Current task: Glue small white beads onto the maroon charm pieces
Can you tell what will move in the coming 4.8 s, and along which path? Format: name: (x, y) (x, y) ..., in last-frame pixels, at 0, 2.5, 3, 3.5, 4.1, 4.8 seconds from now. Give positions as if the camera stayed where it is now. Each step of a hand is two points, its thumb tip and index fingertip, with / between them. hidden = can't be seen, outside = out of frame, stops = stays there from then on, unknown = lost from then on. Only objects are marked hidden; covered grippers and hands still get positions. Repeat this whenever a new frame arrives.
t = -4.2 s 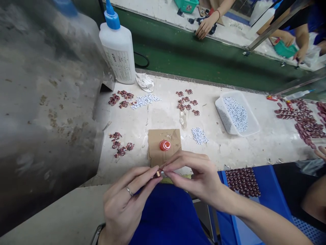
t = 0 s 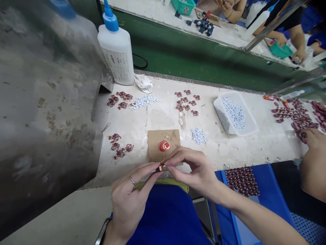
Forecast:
maroon charm piece: (160, 168) (180, 87) stops
maroon charm piece: hidden hidden hidden (118, 197) (149, 173) (159, 172)
small white bead: hidden hidden (179, 144) (168, 145) (170, 147) (163, 172)
right hand: (167, 170)/(166, 171) (189, 140)/(187, 139) (183, 145)/(180, 145) (174, 146)/(169, 148) (175, 149)/(172, 150) (168, 175)/(161, 174)

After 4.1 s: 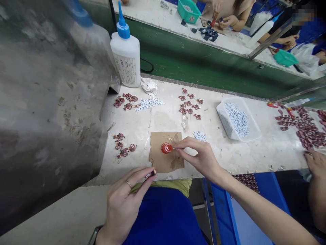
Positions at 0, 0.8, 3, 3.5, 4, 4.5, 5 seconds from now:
maroon charm piece: (152, 174) (162, 172) (198, 94) stops
maroon charm piece: hidden hidden hidden hidden (122, 188) (151, 166) (151, 167)
small white bead: (173, 148) (166, 172) hidden hidden hidden hidden hidden
small white bead: hidden hidden hidden hidden (189, 142) (172, 147) (171, 147)
left hand: (152, 177)/(154, 171) (160, 176)/(163, 171) unknown
right hand: (178, 151)/(174, 152) (170, 175)/(164, 174) (203, 145)/(199, 143) (199, 144)/(196, 144) (192, 142)/(190, 144) (178, 150)/(175, 150) (176, 149)/(171, 149)

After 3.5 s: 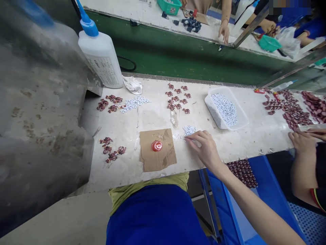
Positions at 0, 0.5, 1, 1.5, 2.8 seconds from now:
maroon charm piece: hidden (109, 194) (139, 168) (139, 169) (148, 171)
small white bead: hidden (179, 138) (161, 146) (159, 146) (152, 172)
right hand: (188, 139)/(186, 139) (182, 138)/(181, 140) (167, 148)/(164, 148) (164, 147)/(159, 147) (155, 173)/(151, 173)

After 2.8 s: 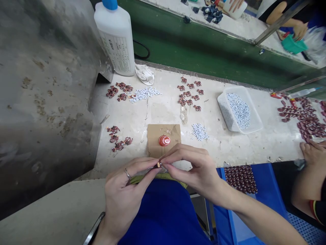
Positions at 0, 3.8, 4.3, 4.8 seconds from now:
maroon charm piece: (158, 165) (127, 127) stops
small white bead: hidden (177, 140) (169, 140) (171, 142)
right hand: (165, 167)/(162, 167) (179, 141)/(177, 141) (174, 141)/(170, 143) (177, 144)/(172, 144)

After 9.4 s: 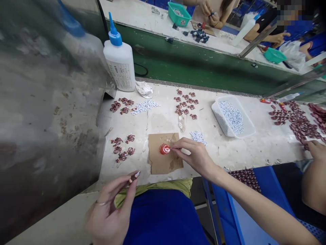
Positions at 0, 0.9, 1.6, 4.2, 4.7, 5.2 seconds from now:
maroon charm piece: hidden (147, 171) (160, 176) (199, 112) stops
small white bead: (170, 148) (172, 149) (176, 168) hidden hidden hidden
right hand: (175, 149)/(171, 151) (178, 150)/(174, 151) (179, 172)/(178, 171) (191, 136)/(187, 138) (188, 139)/(189, 141) (189, 139)/(188, 140)

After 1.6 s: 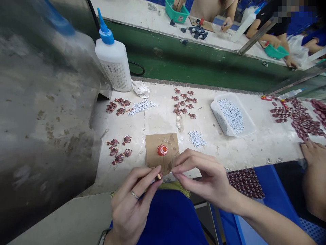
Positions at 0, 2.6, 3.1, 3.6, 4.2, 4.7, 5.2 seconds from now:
maroon charm piece: (158, 177) (197, 111) stops
maroon charm piece: hidden hidden hidden hidden (145, 173) (149, 171) (155, 174)
small white bead: hidden hidden hidden hidden (175, 145) (166, 150) (168, 161)
right hand: (175, 176)/(173, 176) (189, 136)/(185, 139) (186, 139)/(187, 141) (187, 140)/(186, 140) (178, 146)/(177, 146) (170, 151)/(166, 152) (170, 164)/(167, 164)

